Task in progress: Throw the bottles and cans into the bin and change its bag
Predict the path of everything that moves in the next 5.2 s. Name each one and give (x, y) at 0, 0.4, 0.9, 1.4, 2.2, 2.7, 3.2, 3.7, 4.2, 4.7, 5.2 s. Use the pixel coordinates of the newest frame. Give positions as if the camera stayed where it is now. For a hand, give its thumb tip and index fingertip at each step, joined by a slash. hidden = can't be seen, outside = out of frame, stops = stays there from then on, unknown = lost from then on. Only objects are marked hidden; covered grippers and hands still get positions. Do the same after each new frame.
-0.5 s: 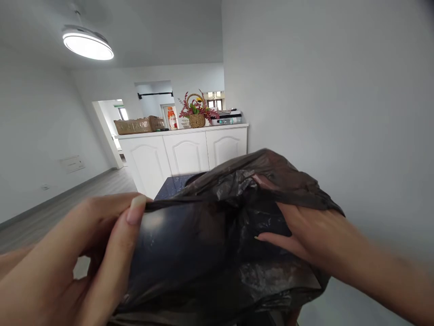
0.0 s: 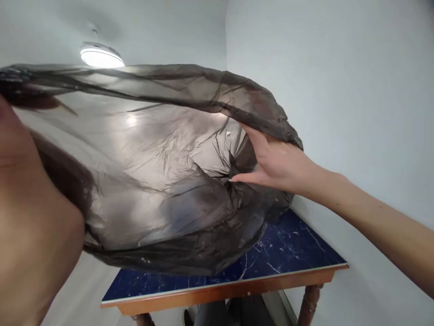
empty black bin liner: (183, 172) (200, 173) (208, 191) (207, 192) (198, 187) (202, 188) (214, 206) (213, 202) (216, 200) (219, 208) (220, 205)
right hand: (233, 177)/(233, 117) (222, 168)/(219, 129) (237, 184)/(230, 181) (229, 191)/(228, 192) (220, 186)/(218, 182) (242, 197)/(242, 205) unknown

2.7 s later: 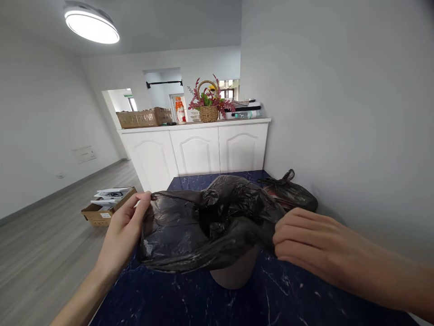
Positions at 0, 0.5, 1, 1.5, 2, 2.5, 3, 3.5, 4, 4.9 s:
empty black bin liner: (214, 225) (227, 233) (227, 235) (230, 228) (232, 237) (238, 243) (242, 251) (237, 253) (236, 248) (227, 236)
left hand: (155, 194)/(155, 206) (178, 210)/(176, 210) (199, 192)/(194, 200) (210, 168)/(208, 178) (207, 194)/(205, 195) (194, 242)/(187, 196) (236, 224)/(239, 223) (227, 248)/(231, 226) (228, 244)/(229, 224) (217, 265)/(208, 213)

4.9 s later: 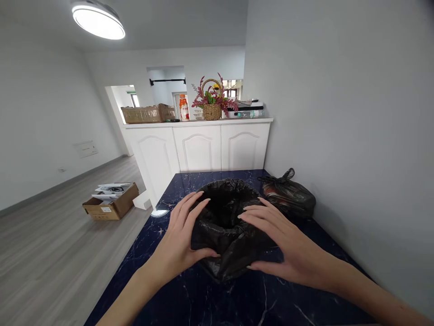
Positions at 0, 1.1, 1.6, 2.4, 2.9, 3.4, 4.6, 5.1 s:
empty black bin liner: (227, 228) (292, 223) (345, 214) (351, 215) stops
mauve plastic waste bin: (229, 254) (284, 258) (331, 247) stops
left hand: (218, 250)/(211, 201) (194, 260)/(194, 247) (194, 260)/(194, 246) (197, 253)/(199, 234) (207, 225)/(206, 214) (204, 224)/(204, 214) (204, 225)/(206, 217) (206, 225)/(209, 221)
right hand: (252, 258)/(239, 221) (301, 252)/(300, 240) (354, 237)/(348, 219) (267, 269)/(257, 267) (248, 219)/(244, 221) (246, 222)/(241, 225) stops

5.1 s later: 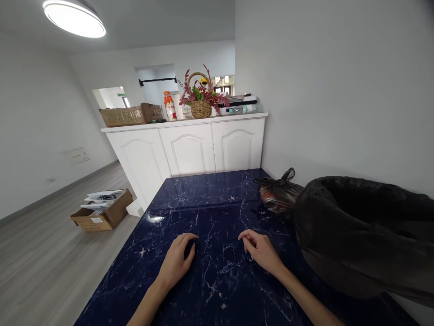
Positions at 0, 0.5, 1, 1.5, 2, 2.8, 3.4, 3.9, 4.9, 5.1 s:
left hand: (195, 246)/(199, 240) (196, 255)/(201, 264) (196, 255)/(202, 264) stops
right hand: (243, 238)/(239, 241) (243, 238)/(239, 242) (243, 237)/(239, 241) (245, 233)/(243, 234) (249, 231)/(250, 223) (256, 226)/(257, 219) (267, 224)/(265, 217) (271, 220)/(270, 212) (268, 224)/(271, 207) (260, 227)/(262, 210)

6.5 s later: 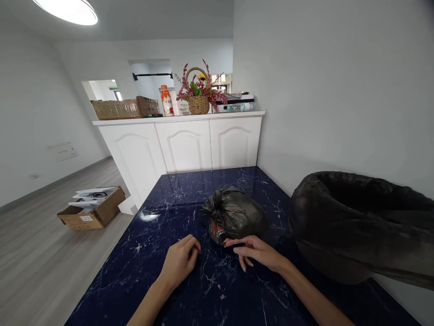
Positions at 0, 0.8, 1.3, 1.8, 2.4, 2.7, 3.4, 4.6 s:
filled black trash bag: (235, 216) (220, 229) (221, 229) (222, 227) (220, 224) (213, 220) (214, 223) (207, 233)
left hand: (193, 246)/(199, 253) (194, 240)/(198, 231) (206, 256)/(209, 256) (203, 249)/(210, 241) (196, 238)/(199, 221) (182, 229)/(181, 216) (198, 238)/(200, 230) (200, 242)/(195, 218)
right hand: (233, 250)/(224, 250) (244, 228)/(238, 230) (234, 255)/(223, 233) (231, 257)/(224, 247) (234, 240)/(234, 243) (240, 226)/(245, 235) (228, 252)/(223, 238) (227, 257)/(228, 243)

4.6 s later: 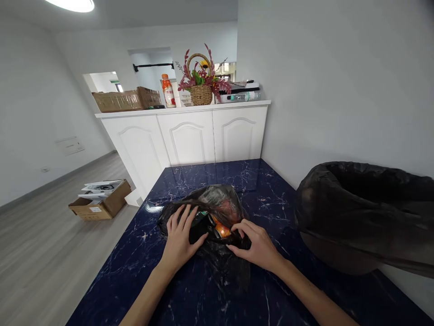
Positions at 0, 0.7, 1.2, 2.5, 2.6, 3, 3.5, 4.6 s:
filled black trash bag: (210, 222) (217, 219) (209, 219) (204, 233) (205, 234) (204, 234) (207, 225) (209, 226)
orange soda can: (222, 230) (222, 230) (211, 237) (136, 224) stops
orange soda can: hidden hidden (217, 220) (217, 220) (217, 220) (217, 220) (217, 221) (126, 253)
left hand: (203, 231)/(198, 208) (201, 230)/(181, 204) (194, 230)/(196, 222) (143, 218)/(122, 206) (144, 217)/(122, 206) (162, 223)/(154, 211) (221, 229)/(220, 210) (128, 247)/(106, 228)
right hand: (230, 246)/(231, 233) (240, 228)/(245, 201) (237, 237)/(229, 219) (239, 236)/(232, 225) (239, 236)/(232, 225) (238, 235)/(231, 224) (241, 231)/(236, 221) (245, 228)/(241, 220)

